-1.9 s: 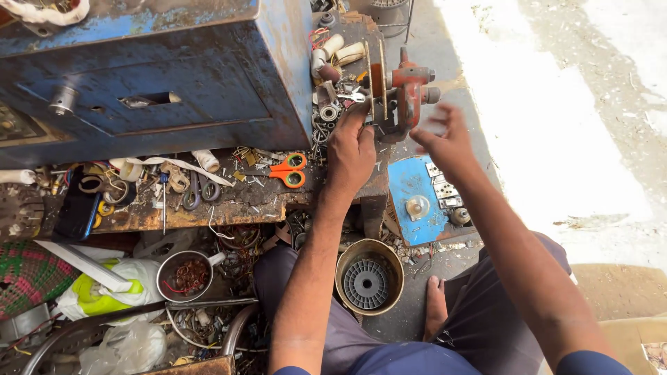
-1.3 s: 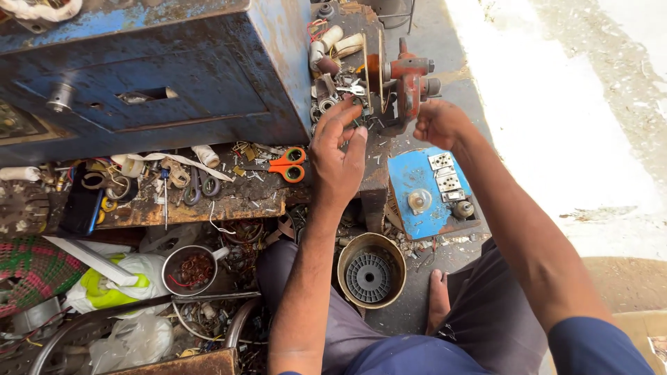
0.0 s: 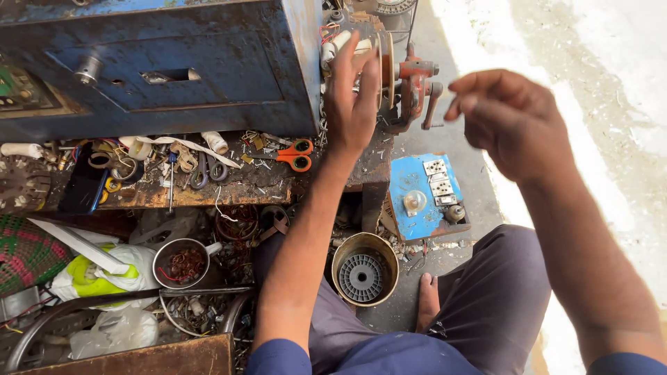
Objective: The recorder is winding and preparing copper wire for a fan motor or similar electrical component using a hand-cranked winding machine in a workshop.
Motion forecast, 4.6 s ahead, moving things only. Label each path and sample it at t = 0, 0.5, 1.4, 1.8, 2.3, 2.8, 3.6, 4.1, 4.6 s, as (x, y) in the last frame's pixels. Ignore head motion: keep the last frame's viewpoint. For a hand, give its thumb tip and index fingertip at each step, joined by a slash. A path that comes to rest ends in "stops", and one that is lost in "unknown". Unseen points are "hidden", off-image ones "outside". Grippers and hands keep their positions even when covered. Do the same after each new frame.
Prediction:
red metal winder crank handle: (431, 106) (431, 106) (431, 106) (431, 106) (431, 106) (431, 106) (439, 65) (441, 42) (446, 41)
left hand: (373, 66)/(357, 36) (364, 62)/(349, 33) (407, 111)/(414, 108) (419, 227)/(430, 229) (351, 177)/(371, 163) (387, 159)/(400, 155) (386, 197)/(400, 193) stops
right hand: (470, 104)/(460, 90) (472, 163)/(460, 148) (420, 235)/(417, 211) (437, 121)/(402, 116) (398, 306)/(390, 308) (420, 255)/(412, 228) (443, 82)/(436, 78) (474, 103)/(465, 98) (456, 45)/(456, 37)

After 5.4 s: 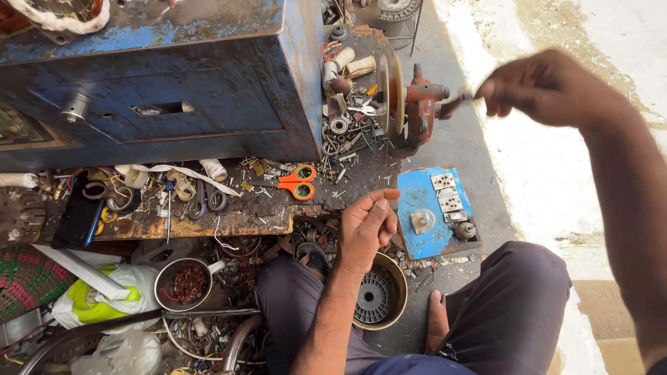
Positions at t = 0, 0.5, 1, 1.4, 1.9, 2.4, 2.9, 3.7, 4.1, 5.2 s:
red metal winder crank handle: (454, 103) (452, 86) (451, 87) (443, 87) (444, 88) (443, 87) (446, 85) (445, 137) (451, 127) (445, 133)
right hand: (490, 94)/(484, 101) (477, 67)/(473, 71) (481, 47)/(476, 69) (467, 60)/(459, 66) (465, 65)/(459, 68) (468, 57)/(461, 61) (480, 51)/(469, 65) (465, 158)/(461, 158) (479, 147)/(484, 149) (454, 156)/(449, 156)

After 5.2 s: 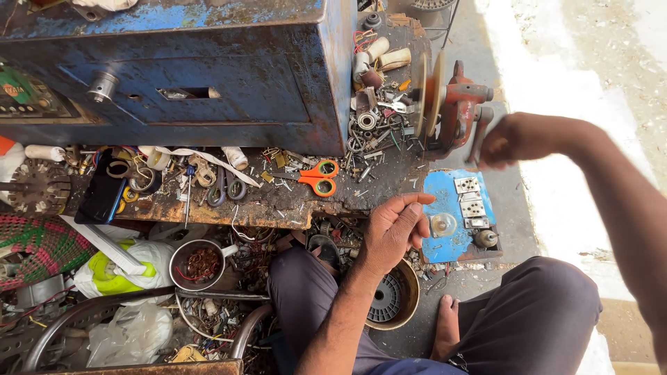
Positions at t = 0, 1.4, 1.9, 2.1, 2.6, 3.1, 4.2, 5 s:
cream disc winding spool with copper wire: (429, 94) (428, 102) (420, 93) (418, 93) (407, 90) (405, 85) stops
red metal winder crank handle: (478, 136) (475, 120) hidden hidden hidden hidden hidden hidden
left hand: (417, 208)/(432, 201) (416, 208)/(430, 203) (415, 220)/(420, 208) (407, 230)/(409, 221) (389, 103)/(394, 99) (383, 112)/(384, 116) (391, 89)/(397, 76) (390, 57)/(396, 59)
right hand: (485, 161)/(478, 161) (434, 159)/(423, 79) (407, 143)/(410, 49) (406, 138)/(410, 49) (403, 127)/(411, 44) (398, 131)/(409, 41) (402, 126)/(409, 39) (406, 125)/(413, 41)

